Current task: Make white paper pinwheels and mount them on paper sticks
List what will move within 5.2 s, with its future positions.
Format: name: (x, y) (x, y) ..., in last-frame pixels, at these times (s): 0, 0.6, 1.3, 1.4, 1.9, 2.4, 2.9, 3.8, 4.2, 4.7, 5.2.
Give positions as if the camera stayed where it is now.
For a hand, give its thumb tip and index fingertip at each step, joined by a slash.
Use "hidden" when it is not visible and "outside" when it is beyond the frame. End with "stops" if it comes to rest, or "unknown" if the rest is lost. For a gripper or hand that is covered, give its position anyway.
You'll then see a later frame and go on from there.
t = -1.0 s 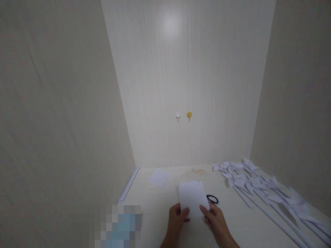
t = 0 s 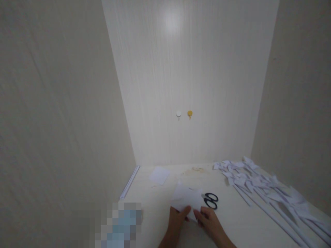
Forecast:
left hand: (190, 206)/(188, 210) (192, 208)/(190, 203) (192, 209)/(190, 202) (192, 209)/(190, 202) (191, 207)/(188, 200) (192, 208)/(189, 199) (191, 206)/(189, 201) stops
right hand: (194, 209)/(199, 222) (194, 211)/(200, 223) (194, 222)/(194, 227) (194, 221)/(194, 226) (193, 222)/(197, 227) (194, 222)/(198, 227) (194, 217)/(196, 222) stops

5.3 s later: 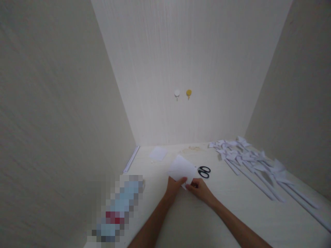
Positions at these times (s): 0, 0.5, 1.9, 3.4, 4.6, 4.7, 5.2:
right hand: (187, 185)/(189, 190) (187, 184)/(191, 188) (192, 176)/(193, 181) (187, 181)/(187, 186) (187, 183)/(185, 190) (186, 184)/(186, 191) (190, 178)/(188, 184)

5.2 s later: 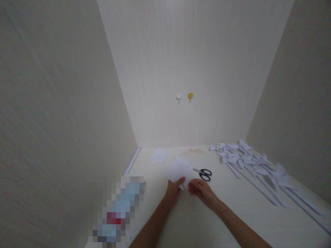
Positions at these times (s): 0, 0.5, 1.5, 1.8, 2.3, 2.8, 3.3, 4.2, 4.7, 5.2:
left hand: (185, 177)/(183, 173) (188, 180)/(187, 179) (187, 180)/(185, 173) (187, 180)/(185, 173) (183, 176)/(182, 171) (187, 179)/(184, 174) stops
right hand: (191, 181)/(190, 187) (188, 185)/(187, 192) (188, 191)/(186, 190) (188, 191)/(188, 191) (193, 179)/(190, 182) (187, 189)/(186, 190) (188, 189)/(188, 192) (187, 191)/(192, 196) (186, 188)/(190, 195) (187, 189)/(189, 196)

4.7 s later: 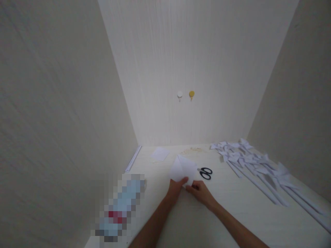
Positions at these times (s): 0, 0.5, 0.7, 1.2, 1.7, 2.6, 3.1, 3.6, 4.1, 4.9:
white paper square with diagonal cuts: (184, 171) (184, 172) (184, 171) (189, 176) (192, 171) (186, 171) (184, 175) (184, 173) (182, 174) (183, 175)
left hand: (187, 177)/(185, 172) (188, 178)/(186, 172) (187, 178)/(186, 172) (193, 183)/(192, 178) (185, 174)/(183, 179) (185, 175)/(184, 184) (186, 177)/(185, 174) (186, 177)/(184, 172) (186, 175)/(185, 174) (177, 173)/(180, 175)
right hand: (187, 186)/(190, 193) (187, 187)/(189, 194) (187, 186)/(190, 193) (194, 176)/(194, 178) (195, 175)/(196, 180) (192, 178)/(188, 179) (188, 186)/(187, 183) (187, 186)/(189, 189) (190, 180)/(190, 185) (191, 183)/(196, 188)

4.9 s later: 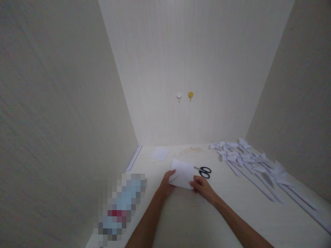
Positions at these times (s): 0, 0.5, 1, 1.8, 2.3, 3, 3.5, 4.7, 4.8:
white paper square with diagonal cuts: (182, 174) (183, 178) (185, 181) (187, 183) (188, 184) (188, 187) (185, 181) (185, 177) (185, 177)
left hand: (177, 172)/(179, 174) (180, 173)/(180, 173) (183, 176)/(182, 179) (185, 177)/(185, 181) (187, 180)/(184, 181) (186, 184)/(179, 179) unknown
right hand: (190, 182)/(195, 186) (195, 182)/(190, 179) (191, 183)/(191, 190) (190, 183)/(191, 188) (191, 182)/(192, 187) (191, 185)/(192, 190) (192, 184)/(191, 173) (190, 179)/(192, 183) (190, 179)/(192, 183)

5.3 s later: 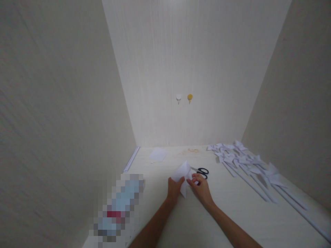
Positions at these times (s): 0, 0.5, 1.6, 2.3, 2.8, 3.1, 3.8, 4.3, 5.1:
white paper square with diagonal cuts: (185, 178) (185, 178) (187, 178) (185, 186) (186, 190) (181, 181) (181, 178) (184, 178) (185, 179)
left hand: (183, 177)/(178, 177) (185, 177)/(182, 177) (187, 178)/(185, 176) (185, 183)/(185, 177) (185, 188)/(184, 185) (181, 177)/(178, 175) (181, 175)/(179, 175) (184, 177)/(183, 179) (186, 179)/(185, 179)
right hand: (188, 179)/(192, 186) (189, 178)/(193, 185) (191, 178)/(196, 175) (189, 185)/(192, 172) (189, 188)/(192, 170) (192, 180)/(197, 167) (186, 185)/(187, 184) (188, 180)/(189, 184) (189, 180)/(191, 185)

